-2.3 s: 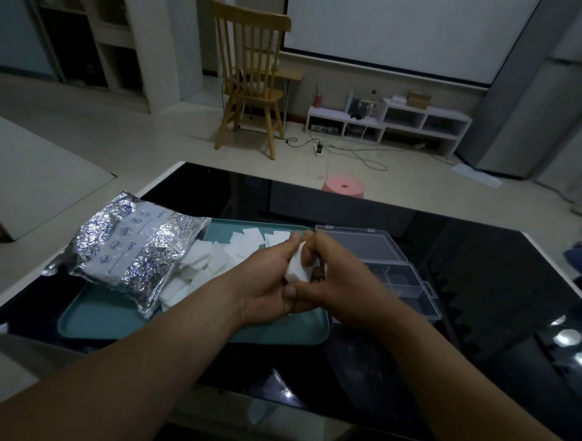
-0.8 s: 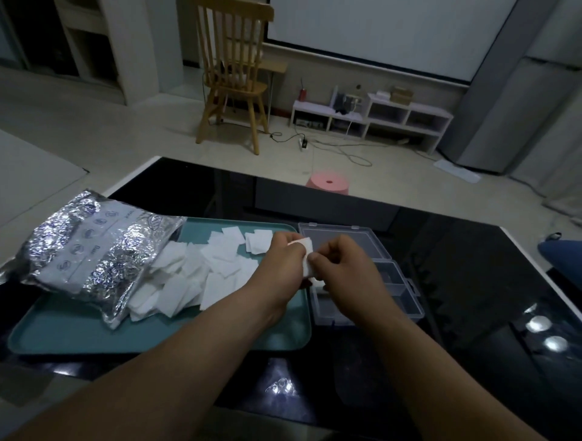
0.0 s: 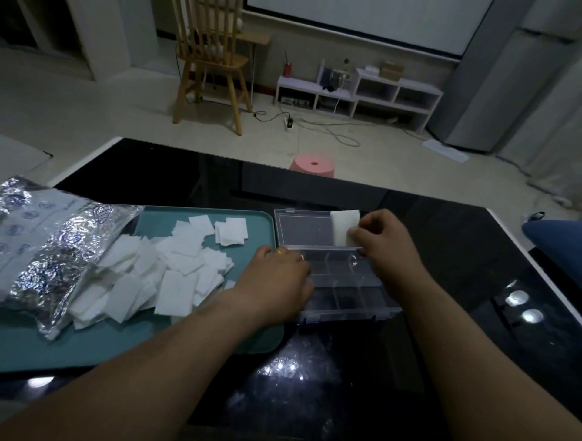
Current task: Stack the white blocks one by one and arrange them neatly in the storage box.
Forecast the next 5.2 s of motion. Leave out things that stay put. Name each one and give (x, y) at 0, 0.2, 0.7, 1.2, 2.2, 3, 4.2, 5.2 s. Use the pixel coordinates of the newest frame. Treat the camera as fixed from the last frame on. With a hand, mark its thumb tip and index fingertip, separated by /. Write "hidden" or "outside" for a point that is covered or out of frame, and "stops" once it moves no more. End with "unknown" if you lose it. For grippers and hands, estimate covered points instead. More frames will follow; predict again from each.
stack of white square pads: (345, 226) (319, 245) (316, 259) (315, 269) hidden (304, 274) stops
stack of white square pads: hidden hidden hidden hidden hidden hidden (171, 276) (184, 279)
left hand: (312, 277)/(301, 277) (309, 278)/(303, 275) (289, 276)/(301, 268) (299, 284)/(311, 266) (229, 257)/(246, 249) (157, 257)/(170, 241) (197, 259)/(205, 253) (199, 263)/(210, 265)
right hand: (352, 230)/(358, 228) (328, 248)/(334, 243) (325, 258)/(326, 256) (325, 259)/(326, 256) (267, 242)/(259, 237) (221, 263)/(217, 249) (232, 268)/(234, 266) (198, 264)/(198, 274)

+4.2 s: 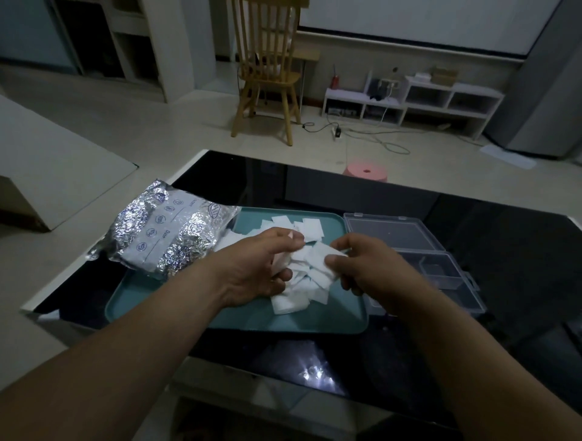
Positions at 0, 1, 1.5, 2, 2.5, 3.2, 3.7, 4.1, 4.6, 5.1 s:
stack of white square pads: (281, 261) (293, 264) (298, 259) (300, 253) (297, 253) (297, 260) (259, 233) (219, 225) (248, 240) (240, 218)
left hand: (303, 247)/(306, 244) (304, 251)/(314, 253) (302, 244)/(314, 246) (297, 230)/(318, 237) (290, 228)/(309, 237) (300, 239)/(316, 239) (278, 224)/(275, 214) (239, 212)/(233, 208) (266, 249)/(255, 239) (246, 220)/(248, 219)
right hand: (328, 257)/(329, 256) (305, 251)/(304, 260) (310, 250)/(313, 249) (295, 261)/(301, 244) (311, 250)/(318, 257) (336, 232)/(334, 245) (328, 251)/(324, 255) (292, 235)/(299, 219) (267, 253)/(276, 232) (312, 218)/(307, 216)

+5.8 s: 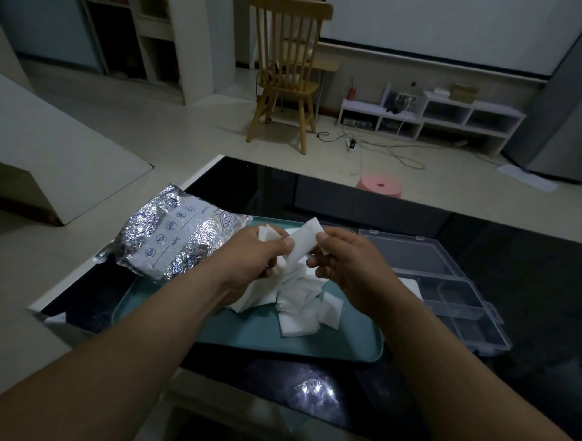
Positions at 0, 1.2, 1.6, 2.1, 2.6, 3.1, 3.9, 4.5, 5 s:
stack of white square pads: (269, 236) (279, 257) (279, 257) (282, 251) (243, 225) (247, 232) (295, 264) (304, 267) (310, 266)
left hand: (290, 243)/(289, 241) (299, 225)/(301, 234) (293, 225)/(315, 238) (294, 221)/(310, 226) (260, 206)/(258, 209) (265, 214)/(264, 212) (302, 226)/(325, 242) (306, 230)/(337, 253) (310, 236)/(339, 248)
right hand: (320, 238)/(307, 237) (330, 225)/(332, 231) (276, 275)/(290, 261) (277, 251)/(289, 230) (283, 273)/(280, 244) (300, 246)/(293, 249) (291, 280)/(304, 261) (288, 288)/(313, 266) (293, 290)/(320, 264)

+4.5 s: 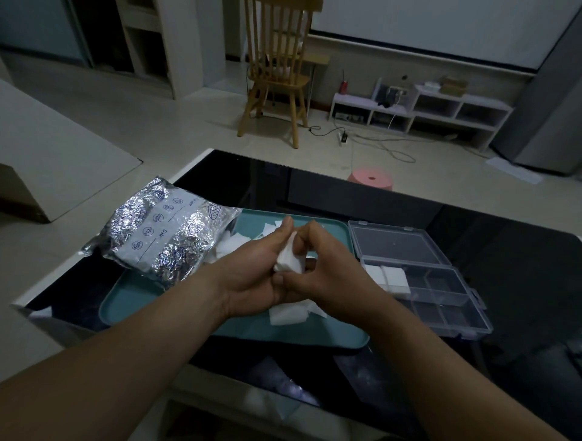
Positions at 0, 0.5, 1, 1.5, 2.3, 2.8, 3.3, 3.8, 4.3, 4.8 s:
stack of white square pads: (290, 256) (296, 255) (307, 249) (349, 248) (421, 278) (417, 283) (422, 283) stops
stack of white square pads: hidden hidden hidden hidden hidden hidden hidden (277, 255) (298, 226) (298, 237)
left hand: (293, 220)/(323, 242) (297, 226)/(325, 238) (304, 243)/(323, 238) (346, 248)/(347, 231) (410, 298)/(397, 290) (410, 282)/(407, 271) (256, 245)/(250, 235) (260, 271)/(258, 251) (270, 234)/(266, 218) (287, 234)/(283, 243)
right hand: (275, 277)/(299, 255) (280, 278)/(306, 253) (322, 238)/(323, 248) (351, 249)/(359, 254) (433, 279)/(433, 275) (427, 260)/(420, 266) (307, 251)/(300, 237) (279, 254)/(276, 243) (310, 221)/(304, 228) (312, 236)/(306, 239)

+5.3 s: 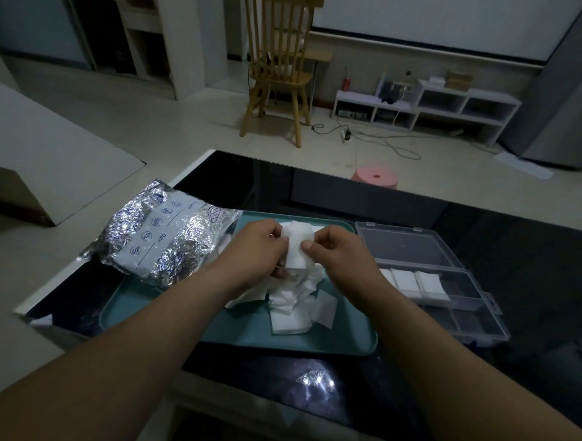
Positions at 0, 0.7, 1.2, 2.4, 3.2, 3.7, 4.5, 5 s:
stack of white square pads: (297, 245) (293, 233) (286, 240) (281, 244) (287, 248) (275, 240) (230, 226) (213, 221)
left hand: (284, 241)/(288, 248) (314, 229)/(299, 204) (286, 220)/(295, 215) (282, 221)/(296, 209) (290, 212)/(311, 230) (294, 216)/(298, 221) (248, 211)/(245, 209) (231, 204)/(229, 202)
right hand: (304, 242)/(310, 249) (298, 246)/(305, 247) (303, 236)/(301, 240) (311, 241)/(319, 236) (284, 271)/(301, 247) (297, 227)/(300, 230) (292, 264)/(296, 246) (234, 299)/(222, 271)

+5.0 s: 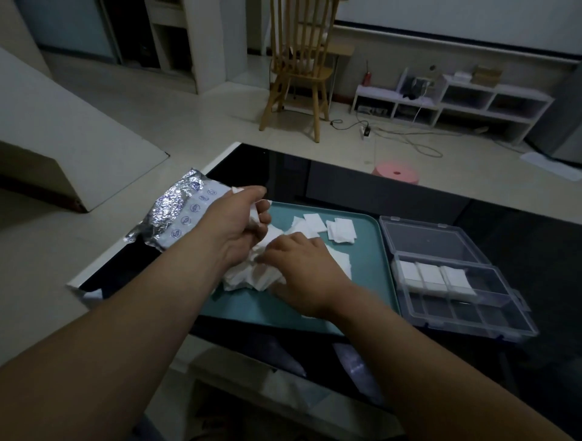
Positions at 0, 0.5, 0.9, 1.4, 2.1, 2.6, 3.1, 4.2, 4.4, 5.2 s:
stack of white square pads: (249, 209) (243, 201) (292, 217) (321, 242) (316, 235) (306, 232) (306, 234) (291, 222) (303, 227) (318, 253)
left hand: (266, 193)/(264, 191) (257, 184)/(256, 182) (313, 217)/(308, 219) (346, 252)/(336, 235) (343, 244)/(326, 234) (302, 227)/(317, 205) (315, 225)/(327, 210) (288, 212)/(301, 200) (303, 217)/(317, 210) (339, 206)/(349, 238)
right hand: (267, 283)/(255, 256) (280, 238)/(277, 241) (339, 223)/(334, 237) (341, 228)/(332, 236) (336, 234)/(335, 244) (346, 228)/(343, 240) (347, 221)/(336, 227) (339, 242)/(342, 250) (334, 226)/(344, 231) (313, 273)/(333, 251)

